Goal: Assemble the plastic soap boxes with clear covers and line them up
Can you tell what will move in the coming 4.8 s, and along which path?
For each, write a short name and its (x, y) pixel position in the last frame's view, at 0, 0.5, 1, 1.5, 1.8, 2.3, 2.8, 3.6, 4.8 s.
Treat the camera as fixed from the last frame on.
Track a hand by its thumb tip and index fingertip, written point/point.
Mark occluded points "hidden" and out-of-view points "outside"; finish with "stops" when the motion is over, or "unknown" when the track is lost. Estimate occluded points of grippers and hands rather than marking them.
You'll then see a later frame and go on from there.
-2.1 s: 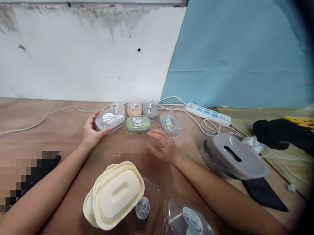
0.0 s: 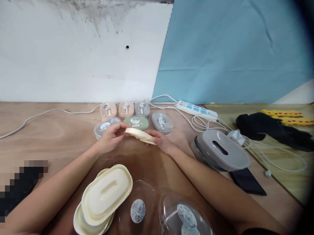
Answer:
cream soap box base: (140, 136) (143, 148) (143, 148) (141, 149) (141, 149) (142, 147) (142, 149) (130, 149) (143, 147)
gray slotted soap tray: (224, 149) (224, 149) (224, 149) (222, 150) (223, 148) (176, 139) (172, 151) (143, 149) (143, 146)
left hand: (130, 135)/(131, 130) (129, 148)/(135, 143) (132, 151)/(136, 149) (132, 149)/(134, 148) (132, 149)/(134, 148) (132, 151)/(134, 144) (131, 152)/(134, 140) (136, 162)/(142, 134) (132, 159)/(135, 136)
right hand: (152, 141)/(140, 136) (148, 164)/(142, 137) (153, 146)/(150, 132) (199, 140)/(203, 123) (201, 139)/(207, 130) (168, 149)/(163, 126) (163, 157)/(158, 140) (135, 169)/(131, 128) (153, 161)/(148, 136)

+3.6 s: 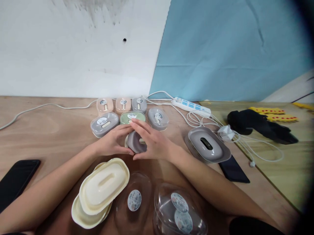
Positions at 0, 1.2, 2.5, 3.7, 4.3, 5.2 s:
cream soap box base: (128, 143) (140, 142) (140, 142) hidden (139, 141) hidden
clear cover with sticker: (134, 200) (134, 200) (140, 221) (141, 152) (140, 131) (140, 138)
left hand: (133, 155)/(140, 128) (129, 153)/(132, 131) (139, 206)/(155, 187) (129, 186)/(149, 130) (128, 142)/(134, 120) (131, 153)/(135, 130)
right hand: (133, 162)/(129, 121) (149, 154)/(145, 130) (149, 153)/(144, 131) (147, 144)/(145, 123) (153, 139)/(155, 124) (147, 152)/(143, 131)

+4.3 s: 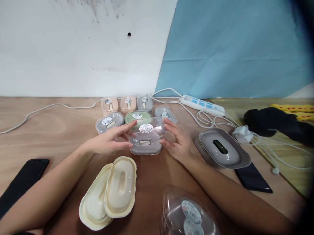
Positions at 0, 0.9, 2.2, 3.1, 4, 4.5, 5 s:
gray soap box with clear cover: (165, 116) (165, 116) (167, 112) (170, 107) stops
gray slotted soap tray: (145, 146) (146, 143) (160, 133) (168, 123) stops
clear cover with sticker: (146, 133) (146, 140) (160, 130) (168, 121) stops
cream soap box base: (121, 186) (121, 186) (121, 186) (144, 142) (147, 146) (148, 147) (147, 151)
gray slotted soap tray: (223, 148) (223, 148) (223, 148) (223, 148) (223, 148) (223, 148) (230, 148)
left hand: (134, 145)/(139, 121) (136, 155)/(140, 131) (134, 153)/(134, 144) (134, 132)/(136, 129) (136, 154)/(139, 148) (139, 157)/(134, 150) (140, 155)/(134, 150)
right hand: (160, 141)/(162, 125) (153, 155)/(149, 132) (157, 140)/(157, 133) (162, 136)/(157, 133) (156, 147)/(154, 147) (211, 125)/(213, 118) (218, 124)/(218, 127)

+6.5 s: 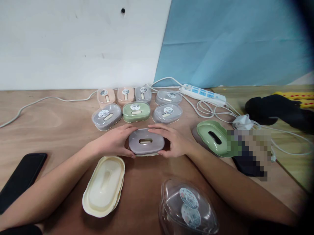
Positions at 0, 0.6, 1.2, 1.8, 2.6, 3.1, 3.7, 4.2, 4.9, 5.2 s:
cream soap box base: (145, 152) (145, 141) (144, 137) (146, 137) hidden hidden hidden hidden hidden hidden
gray slotted soap tray: (146, 141) (146, 141) (144, 137) (146, 137) (142, 136) (138, 138) (129, 137) (135, 135) stops
clear cover with sticker: (188, 199) (188, 199) (194, 206) (173, 182) (141, 132) (137, 132) (129, 131) (135, 130) (136, 133) (136, 133)
cream soap box base: (104, 185) (104, 185) (104, 185) (104, 185) (104, 185) (104, 185) (104, 185) (104, 185) (106, 178) (92, 178)
green slotted soap tray: (216, 138) (216, 138) (216, 138) (216, 138) (216, 138) (216, 138) (214, 139) (210, 135) (229, 148) (229, 148)
clear cover with sticker: (190, 215) (190, 215) (190, 215) (179, 195) (174, 195) stops
gray slotted soap tray: hidden hidden hidden hidden hidden hidden (208, 149) (204, 143) (209, 148) (212, 150)
left hand: (136, 159)/(142, 131) (135, 157)/(142, 130) outside/(196, 199) (173, 216)/(176, 168) (136, 149)/(143, 128) (131, 147)/(134, 124) (123, 140)/(121, 123) (126, 139)/(121, 119) (113, 194)/(107, 160) (91, 188)/(92, 158)
right hand: (158, 152)/(148, 130) (157, 153)/(146, 128) (154, 151)/(146, 126) (154, 151)/(147, 125) (150, 148)/(148, 117) (149, 145)/(147, 119) (210, 134)/(213, 123) (201, 140)/(206, 123) (196, 142)/(197, 127) (180, 160)/(175, 143)

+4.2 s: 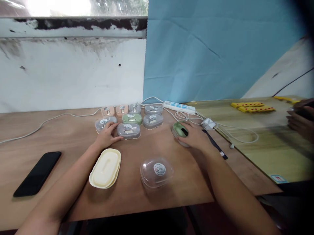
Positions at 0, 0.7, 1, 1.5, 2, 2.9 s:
cream soap box base: (105, 168) (107, 163) (97, 163) (137, 136) (141, 148) (141, 148)
left hand: (123, 137)/(119, 124) (112, 174)/(109, 150) (96, 170)/(98, 148) (144, 146)/(134, 122) (138, 159)/(135, 141) (139, 158)/(135, 145)
right hand: (178, 136)/(179, 124) (168, 132)/(167, 123) (158, 144)/(155, 134) (148, 150)/(144, 129) (148, 155)/(145, 136) (178, 131)/(180, 119)

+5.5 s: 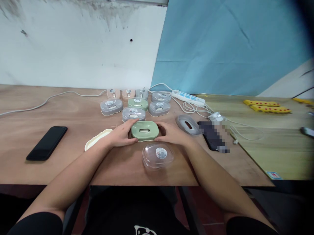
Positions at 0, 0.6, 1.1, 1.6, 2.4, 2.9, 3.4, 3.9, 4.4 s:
cream soap box base: (145, 139) (145, 138) (144, 138) (145, 132) (144, 131) (144, 131) (144, 131) (144, 131) hidden
clear cover with sticker: (158, 155) (158, 155) (158, 155) (158, 155) (158, 155) (158, 155) (159, 155) (159, 155) (145, 127)
left hand: (137, 140)/(140, 119) (138, 139)/(139, 119) (138, 138)/(139, 120) (138, 141)/(139, 121) (137, 141)/(139, 123) (147, 146)/(149, 132) (161, 179)/(161, 150) (156, 172)/(161, 149) (140, 140)/(144, 120)

